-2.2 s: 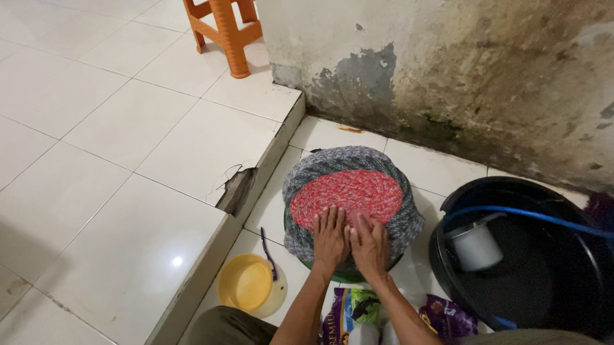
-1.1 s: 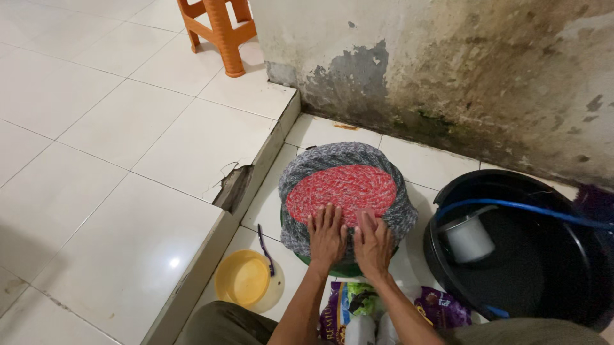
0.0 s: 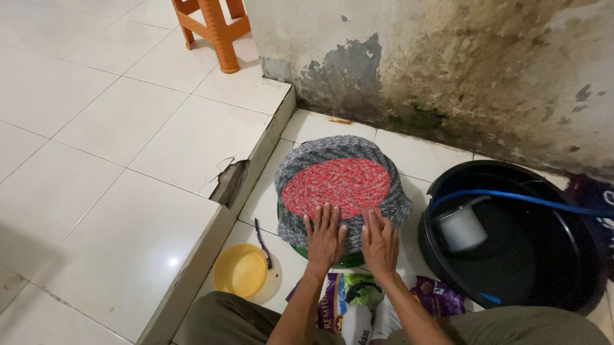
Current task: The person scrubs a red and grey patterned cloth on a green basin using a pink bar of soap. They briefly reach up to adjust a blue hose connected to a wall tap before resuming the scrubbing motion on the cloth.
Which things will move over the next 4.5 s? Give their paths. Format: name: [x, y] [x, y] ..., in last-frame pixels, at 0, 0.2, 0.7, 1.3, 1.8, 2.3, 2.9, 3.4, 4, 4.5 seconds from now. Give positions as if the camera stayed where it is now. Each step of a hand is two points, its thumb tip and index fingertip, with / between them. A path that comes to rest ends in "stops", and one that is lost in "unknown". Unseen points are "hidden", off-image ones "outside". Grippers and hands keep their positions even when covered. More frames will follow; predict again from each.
pink bar of soap: [371, 217] [358, 224] [369, 225] [371, 219] [350, 209] [359, 195] [363, 181] [347, 179] [339, 170] [351, 162]
left hand: [343, 227]/[335, 207] [342, 226]/[335, 207] [341, 225]/[336, 206] [338, 221]/[334, 204] [336, 208]/[331, 192] [333, 196]/[327, 179] [330, 189]/[321, 169] [325, 183]/[318, 168] [325, 177]/[317, 160] [325, 172]/[315, 157]
right hand: [364, 228]/[371, 210] [352, 237]/[361, 219] [360, 239]/[371, 220] [362, 231]/[372, 214] [346, 220]/[350, 204] [351, 205]/[357, 188] [354, 193]/[362, 176] [339, 189]/[345, 172] [332, 180]/[338, 164] [343, 174]/[350, 159]

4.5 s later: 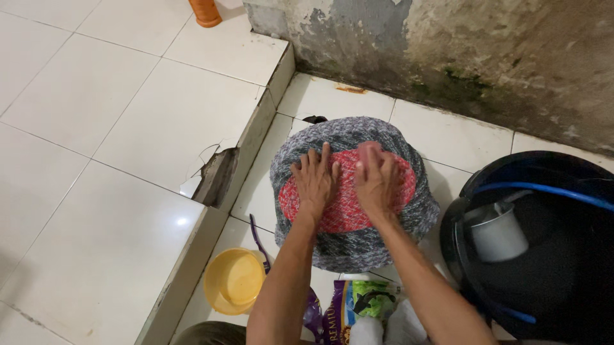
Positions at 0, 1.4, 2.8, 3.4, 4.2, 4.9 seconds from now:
pink bar of soap: [369, 152] [363, 137] [361, 122] [364, 120] [355, 122] [352, 137]
left hand: [336, 163]/[325, 144] [331, 154]/[322, 134] [333, 149]/[328, 131] [332, 145]/[330, 128] [330, 145]/[329, 130] [335, 152]/[329, 135]
right hand: [359, 166]/[368, 148] [354, 150]/[360, 134] [350, 135]/[358, 115] [353, 133]/[362, 116] [347, 135]/[351, 119] [345, 152]/[349, 135]

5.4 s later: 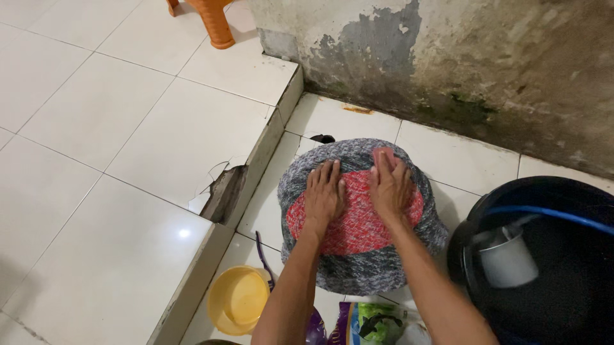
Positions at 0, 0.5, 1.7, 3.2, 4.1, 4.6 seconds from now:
pink bar of soap: [383, 157] [367, 175] [377, 196] [382, 222] [407, 230] [386, 243]
left hand: [343, 180]/[335, 160] [346, 186]/[340, 170] [355, 206]/[345, 185] [362, 230]/[352, 207] [362, 236]/[358, 217] [370, 252]/[364, 228]
right hand: [373, 171]/[381, 153] [357, 189]/[365, 171] [368, 211]/[376, 193] [374, 237]/[382, 218] [396, 240]/[404, 222] [379, 261]/[384, 239]

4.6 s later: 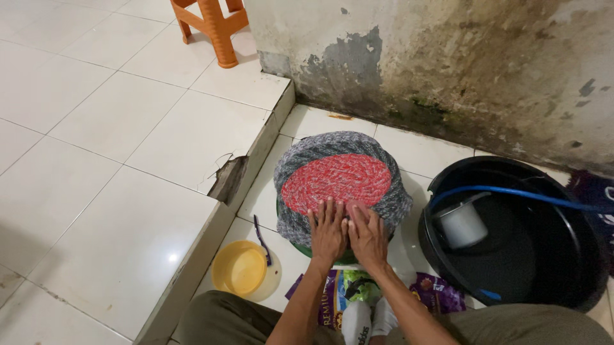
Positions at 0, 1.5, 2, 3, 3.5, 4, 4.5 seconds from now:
pink bar of soap: [356, 210] [363, 218] [361, 226] [364, 190] [360, 184] [358, 184] [344, 182]
left hand: [345, 221]/[339, 203] [350, 246]/[345, 212] [350, 242]/[344, 211] [315, 194]/[290, 182] [304, 184]/[279, 175] [294, 183]/[285, 178] [276, 187]/[270, 184]
right hand: [351, 225]/[355, 206] [357, 232]/[362, 214] [356, 239]/[361, 220] [356, 204]/[363, 187] [351, 196]/[359, 179] [349, 195]/[357, 178] [336, 195]/[343, 179]

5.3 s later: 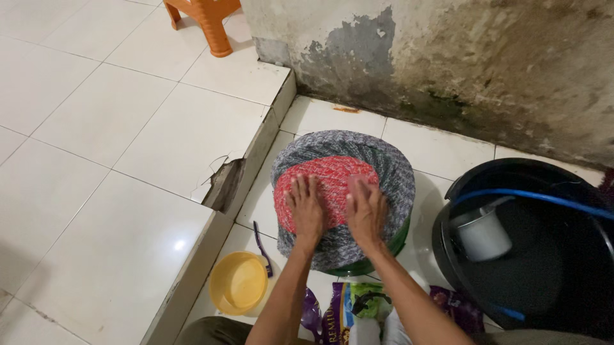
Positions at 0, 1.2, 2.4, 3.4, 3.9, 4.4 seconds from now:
pink bar of soap: [357, 185] [367, 192] [361, 214] [367, 219] [380, 208] [352, 208]
left hand: [318, 193]/[311, 174] [335, 202]/[329, 187] [337, 207]/[329, 188] [337, 210]/[330, 191] [337, 211]/[331, 192] [335, 202]/[329, 186]
right hand: [349, 198]/[358, 181] [358, 204]/[367, 187] [355, 227]/[359, 208] [358, 233]/[369, 214] [371, 221]/[378, 202] [346, 221]/[351, 202]

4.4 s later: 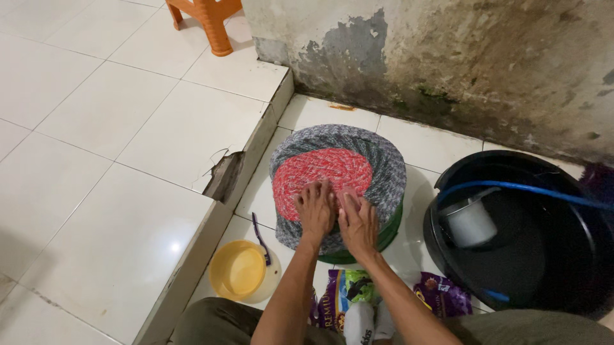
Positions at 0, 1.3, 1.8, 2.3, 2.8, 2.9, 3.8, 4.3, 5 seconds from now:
pink bar of soap: [347, 199] [349, 182] [341, 177] [359, 172] [345, 171] [346, 172] [358, 169] [347, 167] [347, 164]
left hand: [332, 194]/[325, 179] [332, 191]/[330, 171] [331, 186]/[329, 168] [331, 180]/[326, 160] [333, 185]/[328, 166] [332, 187]/[328, 168] [333, 181]/[326, 163] [330, 179]/[328, 161] [329, 174]/[326, 158]
right hand: [341, 212]/[346, 194] [343, 195]/[348, 178] [336, 191]/[341, 173] [351, 183]/[357, 167] [337, 185]/[342, 169] [338, 185]/[344, 168] [349, 181]/[357, 165] [340, 179]/[345, 164] [341, 176]/[345, 161]

